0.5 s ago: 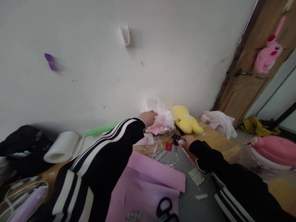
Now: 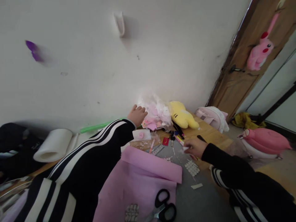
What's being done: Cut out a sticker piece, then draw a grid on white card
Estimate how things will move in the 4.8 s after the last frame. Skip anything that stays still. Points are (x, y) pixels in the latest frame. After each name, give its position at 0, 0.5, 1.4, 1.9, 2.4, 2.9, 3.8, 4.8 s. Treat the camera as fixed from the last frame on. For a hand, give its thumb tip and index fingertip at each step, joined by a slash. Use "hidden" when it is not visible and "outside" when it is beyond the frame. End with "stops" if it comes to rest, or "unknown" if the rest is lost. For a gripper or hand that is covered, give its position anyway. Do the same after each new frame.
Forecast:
black-handled scissors: (161, 210) (161, 210) (161, 210) (161, 210) (161, 210) (159, 207) (131, 210) (132, 209)
small white paper scrap: (186, 148) (175, 154) (159, 105) hidden hidden hidden hidden hidden
left hand: (147, 118)/(147, 113) (149, 146)/(149, 145) outside outside outside outside/(124, 209) outside outside
right hand: (181, 148)/(181, 146) (172, 154)/(170, 150) (152, 109)/(152, 105) (155, 106)/(155, 105) (159, 107)/(159, 107) (168, 209)/(160, 200) (135, 209)/(131, 212) (139, 212)/(133, 210)

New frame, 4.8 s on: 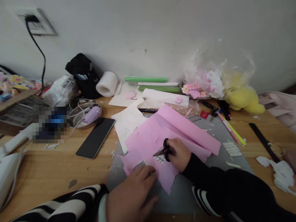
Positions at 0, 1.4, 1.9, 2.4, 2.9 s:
black-handled scissors: (164, 151) (176, 144) (157, 144) (157, 149) (157, 150)
white scale-patterned sticker piece: (160, 157) (160, 157) (152, 154) stops
partly unrolled pink paper roll: (169, 137) (164, 131) (160, 128) stops
left hand: (151, 198)/(159, 178) (155, 149)/(147, 152) (148, 146)/(144, 146) (152, 150)/(149, 143) (153, 151)/(150, 146)
right hand: (169, 156)/(166, 152) (163, 155)/(168, 150) (155, 149)/(153, 147) (151, 148)/(152, 148) (152, 148)/(153, 149)

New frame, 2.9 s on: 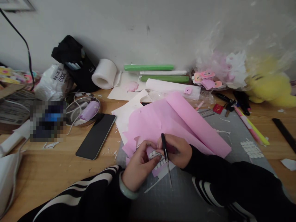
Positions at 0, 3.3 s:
white scale-patterned sticker piece: (158, 160) (154, 156)

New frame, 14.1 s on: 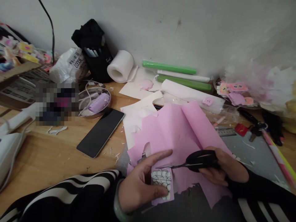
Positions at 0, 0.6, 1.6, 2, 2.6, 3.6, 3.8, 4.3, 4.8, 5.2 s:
black-handled scissors: (191, 163) (191, 166) (189, 167) (188, 167) (188, 167) (204, 180) (207, 183) (214, 165) (205, 159) (201, 163)
white scale-patterned sticker piece: (161, 183) (160, 182) (163, 184) (163, 185) (164, 186) (173, 220) outside (184, 208) (186, 190) (188, 194)
left hand: (172, 196)/(170, 153) (172, 195)/(169, 152) (173, 198)/(172, 153) (172, 199)/(172, 153) (174, 201)/(174, 154) outside/(189, 186) outside/(188, 180) outside/(189, 161) (189, 184)/(188, 172) (187, 190)/(187, 183)
right hand: (211, 148)/(212, 178) (214, 152)/(209, 185) (214, 159)/(207, 187) (211, 160)/(206, 184) (213, 157)/(206, 184) unknown

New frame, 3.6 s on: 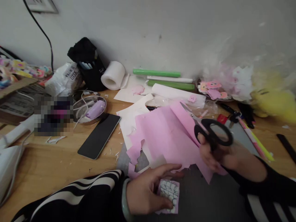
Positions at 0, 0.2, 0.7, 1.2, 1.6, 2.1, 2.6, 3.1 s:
black-handled scissors: (190, 158) (193, 160) (196, 145) (192, 144) (190, 149) stops
white scale-patterned sticker piece: (169, 195) (174, 204) (176, 182) (178, 171) (180, 174) (176, 167) (178, 165) (175, 171)
left hand: (175, 216)/(180, 167) outside/(179, 162) (181, 194)/(177, 146) (180, 166)/(179, 157) (180, 171)/(180, 166) (178, 164)/(177, 161) (175, 162)/(172, 163) (182, 177)/(178, 169)

